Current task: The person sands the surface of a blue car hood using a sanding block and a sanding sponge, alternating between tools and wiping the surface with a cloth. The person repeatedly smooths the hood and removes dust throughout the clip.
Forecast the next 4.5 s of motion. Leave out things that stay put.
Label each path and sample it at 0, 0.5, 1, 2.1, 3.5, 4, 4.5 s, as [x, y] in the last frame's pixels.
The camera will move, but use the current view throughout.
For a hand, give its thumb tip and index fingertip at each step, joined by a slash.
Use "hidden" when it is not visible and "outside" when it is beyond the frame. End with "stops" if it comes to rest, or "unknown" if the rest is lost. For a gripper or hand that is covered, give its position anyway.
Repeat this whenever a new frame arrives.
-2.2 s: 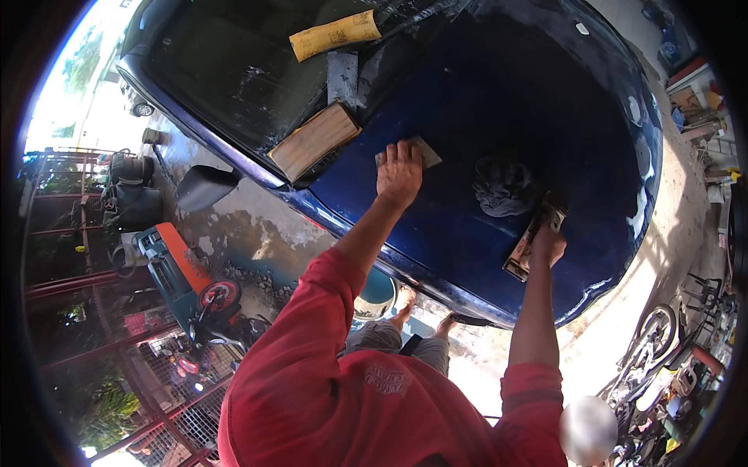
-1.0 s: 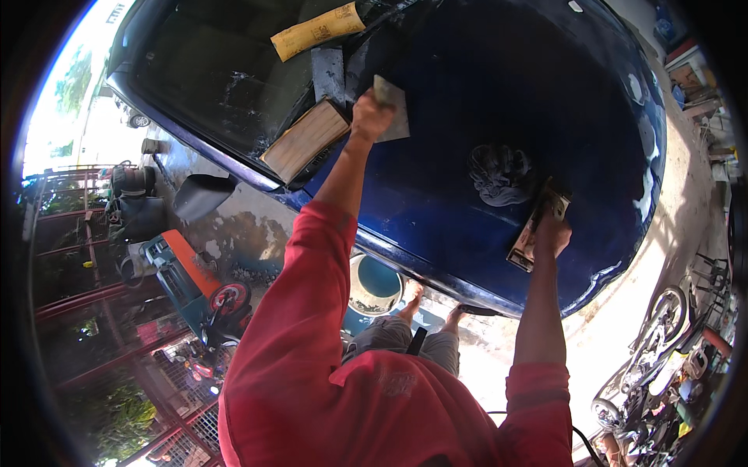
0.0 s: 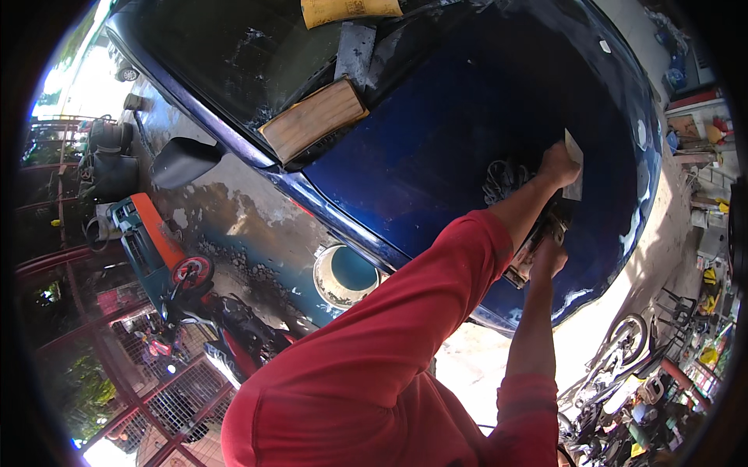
thin grey rectangular sheet: [573, 166] [556, 169] stops
wooden sanding block with handle: [534, 249] [533, 247] [531, 242] [351, 297] [327, 271] [418, 192] [449, 163]
crumpled dark grey cloth: [506, 182] [506, 182] [506, 182] [506, 182] [514, 183] [588, 238] [587, 240]
left hand: [580, 162]/[568, 149] [440, 169]/[429, 130] [430, 214]/[402, 175] [341, 304]/[347, 300] [316, 276]/[315, 260] [429, 170]/[420, 151] [461, 145]/[454, 126]
right hand: [548, 224]/[546, 240] [546, 225]/[550, 240] [546, 217]/[545, 234] [490, 199]/[525, 167] [492, 197]/[507, 183] [559, 235]/[587, 231] [561, 235]/[588, 232]

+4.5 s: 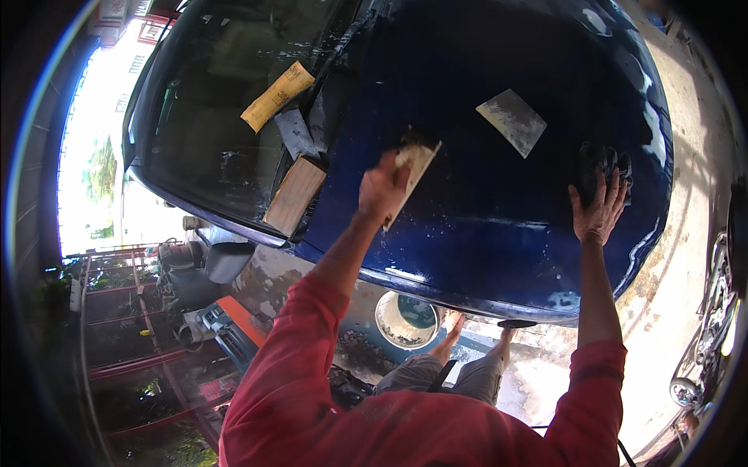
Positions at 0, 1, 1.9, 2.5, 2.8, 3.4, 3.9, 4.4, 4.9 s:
wooden sanding block with handle: [408, 179] [403, 141] [393, 154] [401, 127] [401, 188] [399, 129] [403, 126] [494, 164] [583, 158]
crumpled dark grey cloth: [603, 175] [602, 174] [603, 172] [603, 173] [603, 174] [604, 173] [605, 173] [601, 177] [602, 271]
left hand: [407, 158]/[396, 144] [412, 133]/[399, 135] [398, 137]/[387, 138] [403, 116]/[392, 119] [406, 170]/[392, 165] [406, 119]/[391, 123] [410, 113]/[392, 121] [498, 160]/[478, 158] [596, 152]/[577, 144]

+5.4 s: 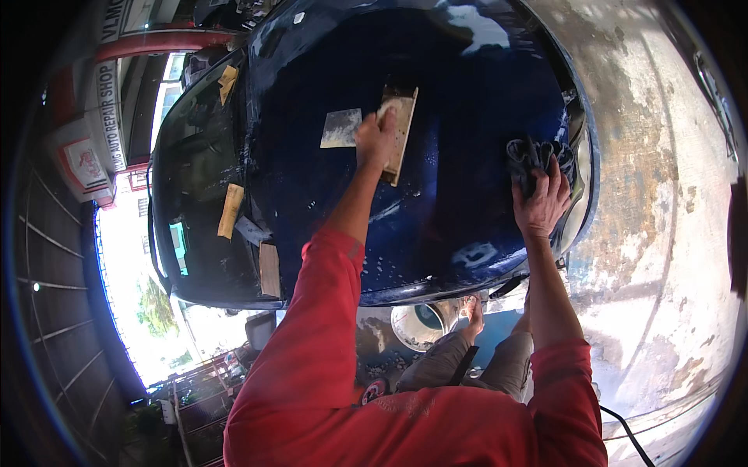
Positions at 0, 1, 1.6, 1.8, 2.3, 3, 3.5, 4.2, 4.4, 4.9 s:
wooden sanding block with handle: [395, 133] [368, 144] [341, 231] [322, 168] [318, 160] [334, 236] [325, 242] [298, 193] [316, 226] [287, 209]
crumpled dark grey cloth: [539, 165] [537, 112] [541, 113] [512, 95] [513, 94] [514, 93] [514, 94] [521, 88] [517, 90] [515, 93]
left hand: [396, 121]/[385, 132] [373, 136]/[363, 143] [336, 211]/[331, 218] [321, 158]/[318, 169] [316, 152]/[313, 162] [333, 218]/[330, 224] [325, 225]/[320, 228] [296, 186]/[296, 195] [313, 215]/[311, 220] [285, 190]/[280, 195]
right hand: [518, 181]/[536, 169] [510, 115]/[541, 107] [513, 109]/[538, 102] [491, 107]/[510, 91] [490, 107]/[509, 90] [491, 104]/[511, 89] [491, 104]/[511, 88] [501, 102]/[522, 86] [496, 101]/[518, 85] [495, 105]/[514, 90]

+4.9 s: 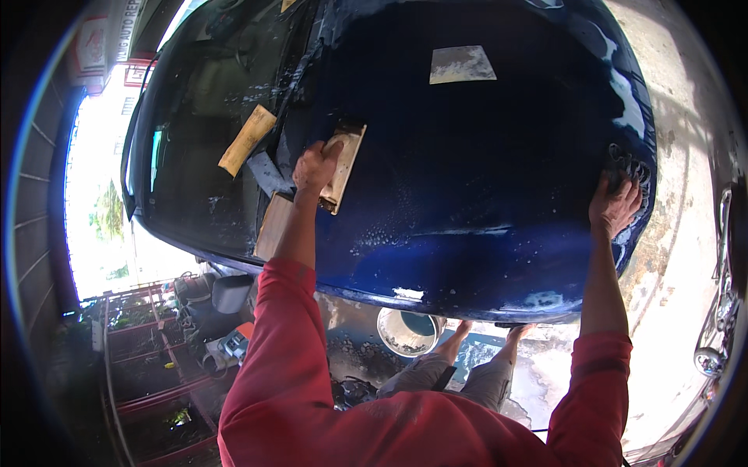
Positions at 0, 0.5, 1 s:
thin grey rectangular sheet: [460, 64] [472, 63] [467, 123]
wooden sanding block with handle: [339, 167] [343, 125] [343, 125]
left hand: [343, 142]/[330, 145] [471, 90]/[472, 60] [463, 154]/[446, 118]

